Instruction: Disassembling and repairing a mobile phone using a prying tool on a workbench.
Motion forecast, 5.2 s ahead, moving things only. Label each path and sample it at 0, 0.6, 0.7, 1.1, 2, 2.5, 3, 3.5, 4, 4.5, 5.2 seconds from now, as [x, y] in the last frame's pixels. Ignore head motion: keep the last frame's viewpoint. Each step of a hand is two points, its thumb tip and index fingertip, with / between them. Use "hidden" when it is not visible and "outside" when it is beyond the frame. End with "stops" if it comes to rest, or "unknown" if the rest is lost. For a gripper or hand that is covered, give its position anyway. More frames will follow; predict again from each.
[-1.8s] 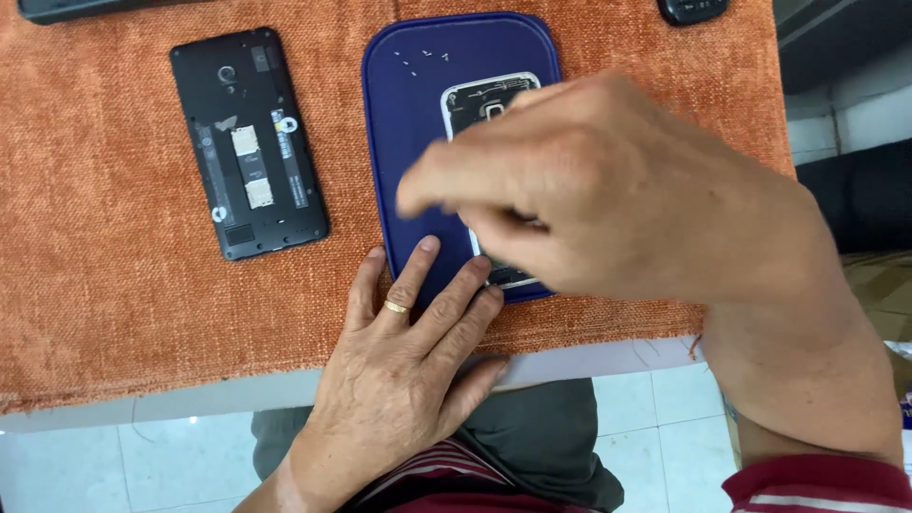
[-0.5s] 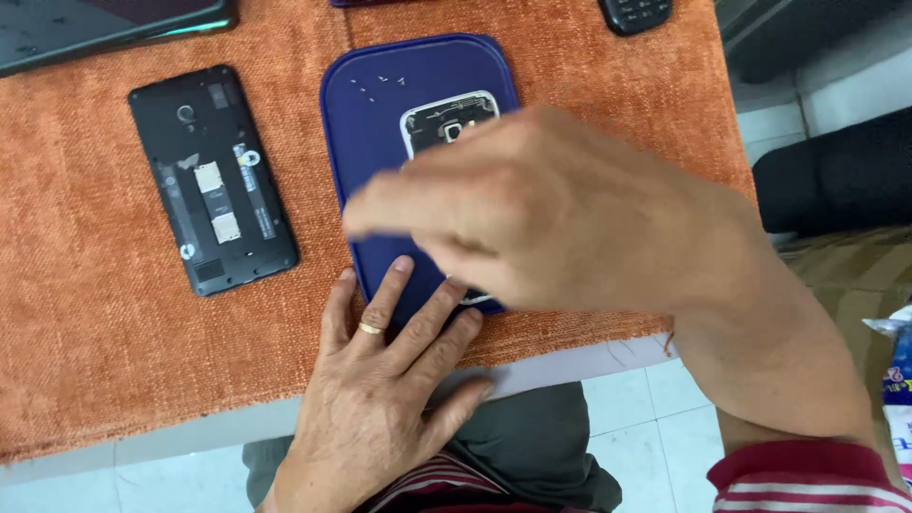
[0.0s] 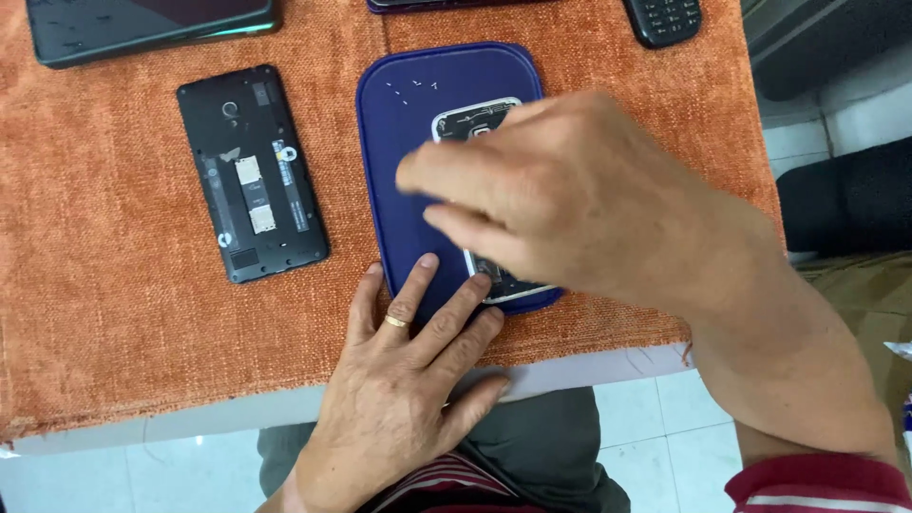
brass precision screwdriver: hidden hidden hidden hidden hidden [483, 204] [493, 221] [503, 238] [515, 258] [481, 246] [439, 230]
left hand: [512, 380]/[498, 314] [509, 380]/[497, 316] [510, 381]/[497, 316] [509, 380]/[498, 315] [508, 378]/[493, 317] [510, 380]/[495, 316] [505, 380]/[491, 316] [500, 381]/[490, 316] [472, 458]/[480, 443] unknown
right hand: [437, 188]/[430, 203] [420, 191]/[408, 200] [438, 214]/[399, 232] [450, 212]/[396, 247] [441, 222]/[395, 242] [433, 200]/[412, 197] [447, 223]/[383, 246] [446, 237]/[423, 217] [463, 220]/[403, 225] [454, 208]/[399, 223] [452, 215]/[414, 219]

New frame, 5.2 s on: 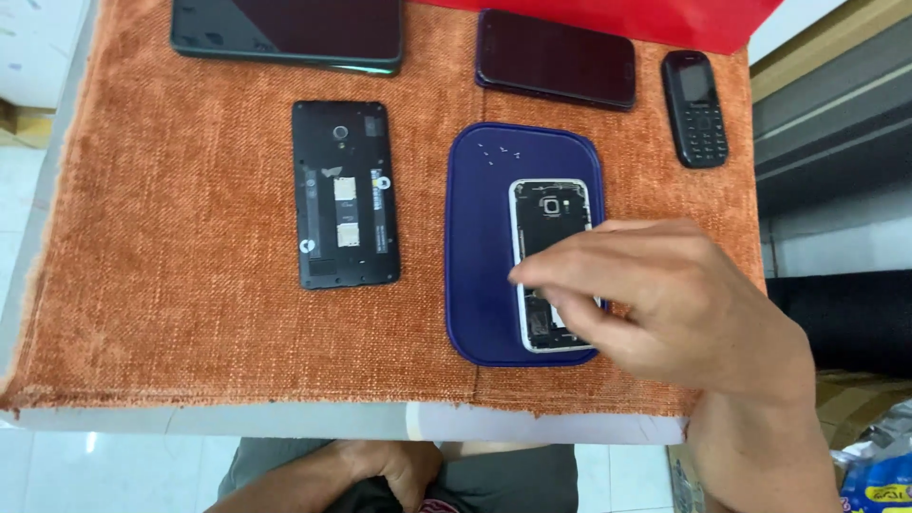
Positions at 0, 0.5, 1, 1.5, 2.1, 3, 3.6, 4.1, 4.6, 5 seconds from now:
brass precision screwdriver: [539, 292] [549, 287] [571, 292] [596, 299] hidden hidden [576, 314] [556, 305] hidden hidden
left hand: outside/[417, 500] outside outside [542, 431]/[544, 392] [546, 444]/[546, 389] [518, 500]/[528, 457] [512, 456]/[546, 427] [501, 434]/[553, 396] [518, 453]/[562, 415] [517, 455]/[564, 414]
right hand: [550, 281]/[521, 278] [554, 264]/[526, 263] [568, 277]/[516, 284] [557, 259]/[538, 270] [544, 285]/[518, 291] [588, 369]/[521, 325] [591, 322]/[535, 278] [557, 305]/[511, 282] [546, 317]/[539, 295] [560, 326]/[541, 305]

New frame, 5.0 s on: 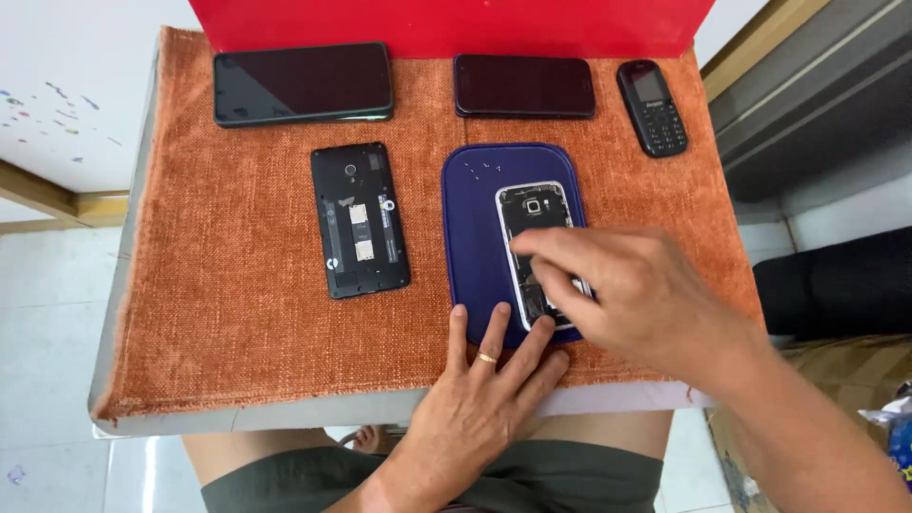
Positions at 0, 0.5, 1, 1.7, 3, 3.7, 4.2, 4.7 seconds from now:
left hand: [533, 398]/[567, 354] [536, 396]/[571, 353] [533, 406]/[570, 353] [514, 397]/[565, 350] [525, 386]/[566, 347] [529, 394]/[567, 349] [530, 391]/[567, 347] [535, 401]/[569, 348]
right hand: [540, 260]/[521, 242] [534, 267]/[510, 256] [533, 259]/[499, 251] [538, 263]/[495, 254] [535, 241]/[499, 227] [534, 242]/[528, 233] [534, 249]/[502, 226] [532, 248]/[506, 228]

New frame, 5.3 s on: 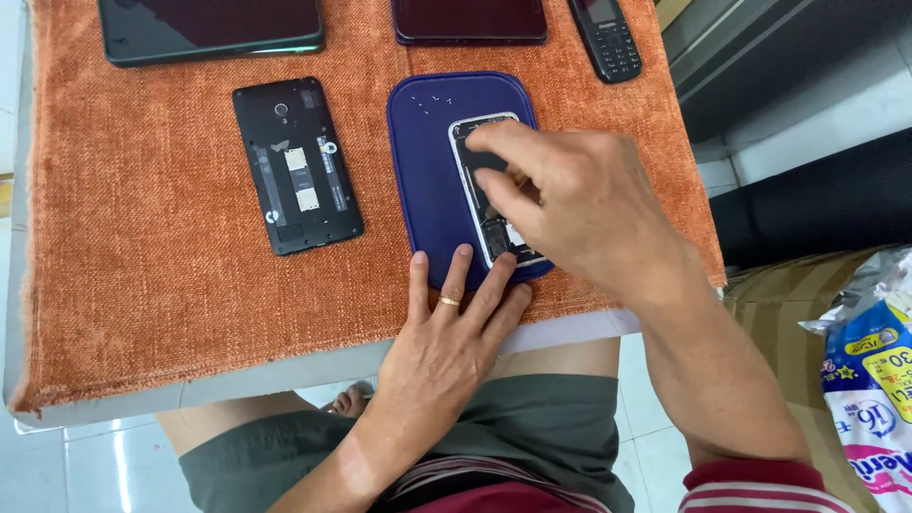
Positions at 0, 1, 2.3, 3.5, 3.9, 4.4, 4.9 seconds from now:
brass precision screwdriver: [513, 185] [518, 189] [510, 193] [495, 195] [509, 184] [503, 192] [505, 194]
right hand: [486, 174]/[468, 149] [488, 175]/[463, 150] [491, 190]/[448, 156] [480, 189]/[435, 159] [485, 181]/[449, 145] [486, 194]/[444, 128] [494, 185]/[439, 137]

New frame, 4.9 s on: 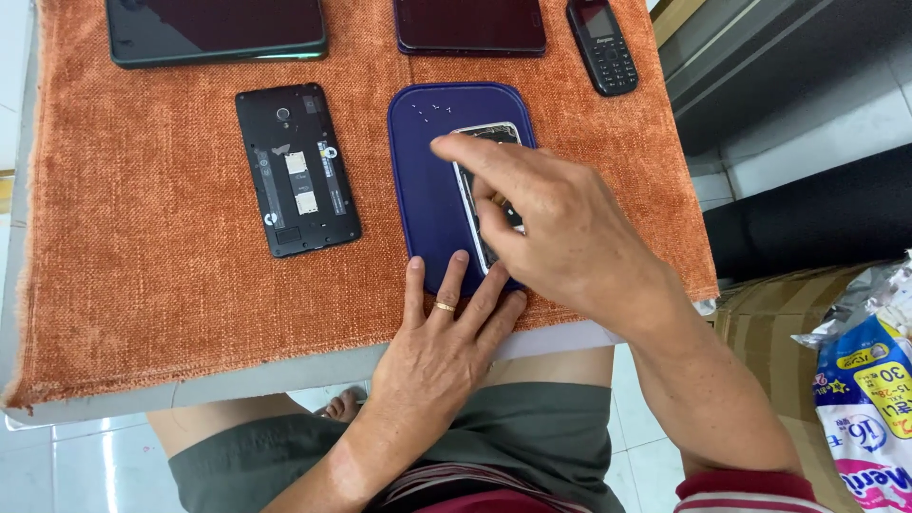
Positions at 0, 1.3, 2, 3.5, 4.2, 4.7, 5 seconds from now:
right hand: [490, 192]/[437, 144] [495, 192]/[449, 129] [489, 186]/[454, 134] [491, 183]/[440, 145] [495, 195]/[449, 152] [489, 191]/[461, 157] [494, 188]/[462, 150]

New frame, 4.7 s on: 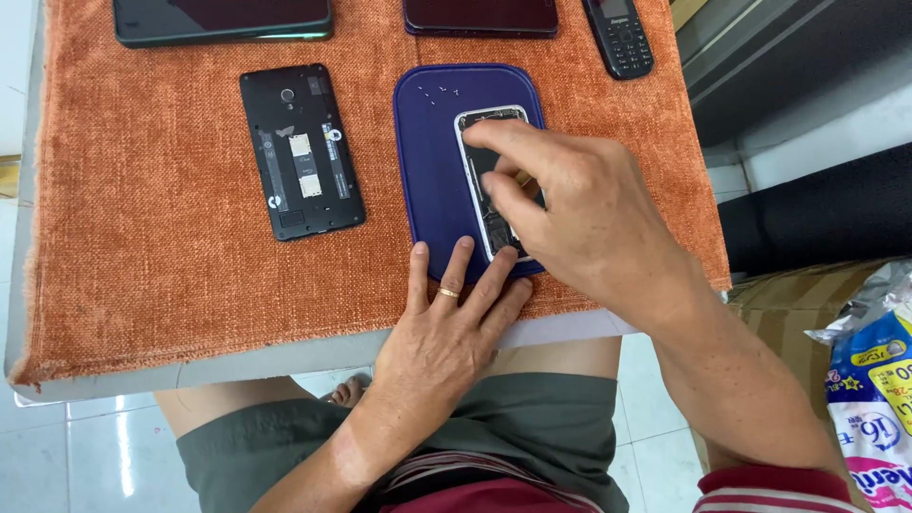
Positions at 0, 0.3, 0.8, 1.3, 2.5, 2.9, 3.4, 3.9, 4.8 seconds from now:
brass precision screwdriver: [522, 181] [524, 179] [527, 182] [531, 184] [537, 184] [533, 151] [508, 49] [542, 26] [557, 170]
left hand: [497, 335]/[531, 281] [494, 345]/[531, 281] [500, 356]/[530, 281] [503, 358]/[529, 281] [505, 360]/[529, 283] [504, 357]/[526, 284] [422, 129]/[424, 72] [429, 82]/[434, 56] [432, 177]/[473, 185]
right hand: [495, 174]/[466, 138] [500, 171]/[468, 130] [499, 184]/[473, 133] [522, 184]/[478, 133] [525, 181]/[484, 135] [525, 144]/[500, 77] [505, 47]/outside [536, 16]/outside [555, 126]/[526, 129]

